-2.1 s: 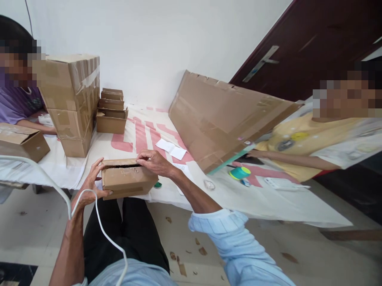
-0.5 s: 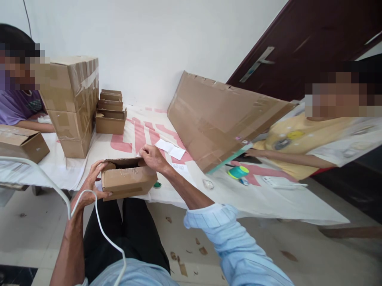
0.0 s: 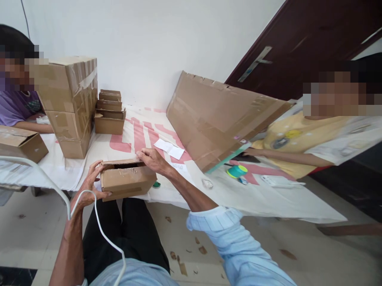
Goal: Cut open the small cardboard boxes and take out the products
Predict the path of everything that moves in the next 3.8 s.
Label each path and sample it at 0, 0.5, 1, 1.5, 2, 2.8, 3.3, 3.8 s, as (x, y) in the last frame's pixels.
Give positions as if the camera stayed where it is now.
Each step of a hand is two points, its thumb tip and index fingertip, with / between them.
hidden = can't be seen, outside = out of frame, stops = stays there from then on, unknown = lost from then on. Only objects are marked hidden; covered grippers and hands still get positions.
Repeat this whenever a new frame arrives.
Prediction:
right hand: (136, 153)/(144, 159) (138, 158)/(143, 162) (141, 152)/(143, 158) (142, 151)/(144, 158) (142, 150)/(143, 155) (141, 154)/(144, 160) (142, 153)/(145, 159) (146, 146)/(148, 154)

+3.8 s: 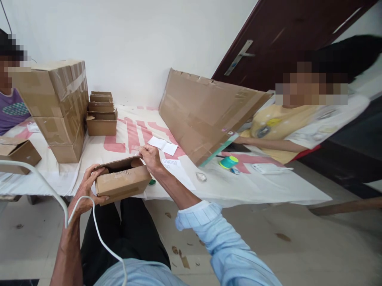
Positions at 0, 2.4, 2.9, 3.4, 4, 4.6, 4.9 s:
small cardboard box with loose flaps: (121, 179) hidden (113, 169) stops
crumpled wad of clear tape: (201, 176) (203, 168) (202, 167) (135, 194) (128, 196) (126, 192) (131, 192)
right hand: (137, 146)/(141, 154) (202, 170)/(200, 167) (200, 168)/(199, 164) (136, 200)/(132, 191) (122, 204)/(123, 191) (129, 197)/(120, 203) (137, 193)/(128, 184)

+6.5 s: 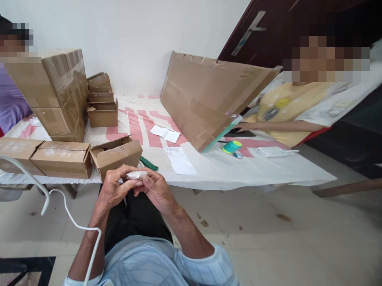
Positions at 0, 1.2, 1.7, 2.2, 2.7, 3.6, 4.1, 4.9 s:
crumpled wad of clear tape: (137, 175) (135, 184) (137, 178) (122, 179) (122, 179) (127, 176) (131, 174) (131, 173)
left hand: (143, 180)/(140, 177) (143, 205)/(137, 182) (137, 196)/(133, 170) (144, 188)/(135, 175) (144, 190)/(133, 173) (123, 172)/(131, 170) (123, 165)/(136, 168) (134, 172)/(137, 167)
right hand: (145, 177)/(133, 176) (140, 175)/(127, 191) (148, 170)/(131, 180) (143, 173)/(131, 176) (139, 188)/(136, 189) (145, 170)/(146, 182) (142, 171)/(144, 182) (139, 182)/(132, 182)

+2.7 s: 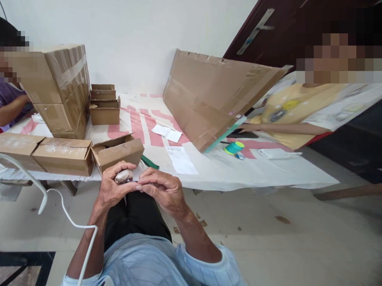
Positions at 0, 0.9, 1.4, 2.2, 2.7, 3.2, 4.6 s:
crumpled wad of clear tape: (124, 176) (129, 174) (133, 172) (132, 172) (131, 170) (136, 174) (154, 172)
left hand: (146, 188)/(135, 172) (125, 170)/(133, 168) (125, 162)/(137, 166) (136, 170)/(138, 165) (134, 170)/(134, 161) (137, 170)/(146, 167) (159, 178)/(155, 167)
right hand: (141, 186)/(137, 187) (147, 169)/(148, 180) (144, 169)/(146, 180) (140, 180)/(133, 180) (138, 177)/(134, 174) (136, 177)/(136, 178) (160, 175)/(153, 168)

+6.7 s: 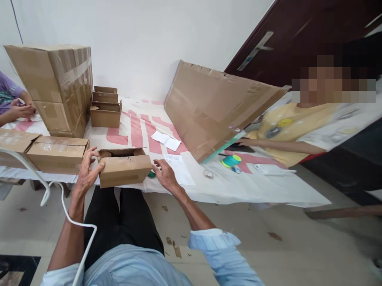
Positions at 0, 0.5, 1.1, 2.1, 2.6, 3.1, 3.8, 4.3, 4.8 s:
small cardboard box with loose flaps: (124, 168) (124, 164) (124, 171) (127, 174) (129, 175) (130, 177) (126, 172) (129, 166) (129, 166)
green utility knife: (152, 174) (154, 159) (148, 173) (157, 171) hidden hidden hidden (150, 169) (150, 169)
red snack packet: hidden hidden (115, 177) (115, 177) (115, 177) (119, 176) (120, 173) (141, 135) (123, 114)
left hand: (103, 163)/(98, 155) (109, 175)/(101, 148) (107, 195)/(100, 160) (105, 198)/(102, 162) (108, 197)/(106, 161) (108, 198)/(107, 162) (112, 188)/(106, 155) (103, 158)/(99, 137) (108, 122)/(103, 118)
right hand: (153, 164)/(150, 162) (158, 162)/(157, 167) (161, 177)/(154, 174) (151, 168)/(152, 170) (126, 180)/(121, 176) (125, 178)/(124, 174) (128, 168)/(131, 174) (148, 124)/(143, 131) (144, 116)/(145, 104)

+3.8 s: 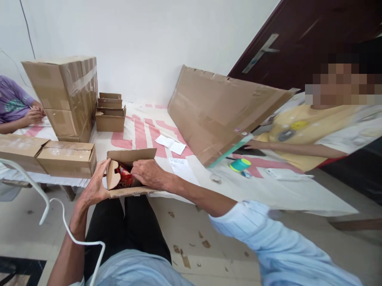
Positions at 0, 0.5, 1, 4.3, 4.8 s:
small cardboard box with loose flaps: (131, 175) (135, 169) (135, 169) (116, 126) (113, 118)
red snack packet: (126, 176) (146, 139) (130, 119) (132, 115) (132, 115)
left hand: (117, 191)/(111, 158) (109, 161)/(105, 141) (115, 127)/(109, 123) (103, 131)/(102, 121) (111, 122)/(104, 121)
right hand: (134, 172)/(136, 177) (153, 128)/(148, 135) (149, 120)/(150, 109) (127, 134)/(126, 134) (123, 124)/(123, 128)

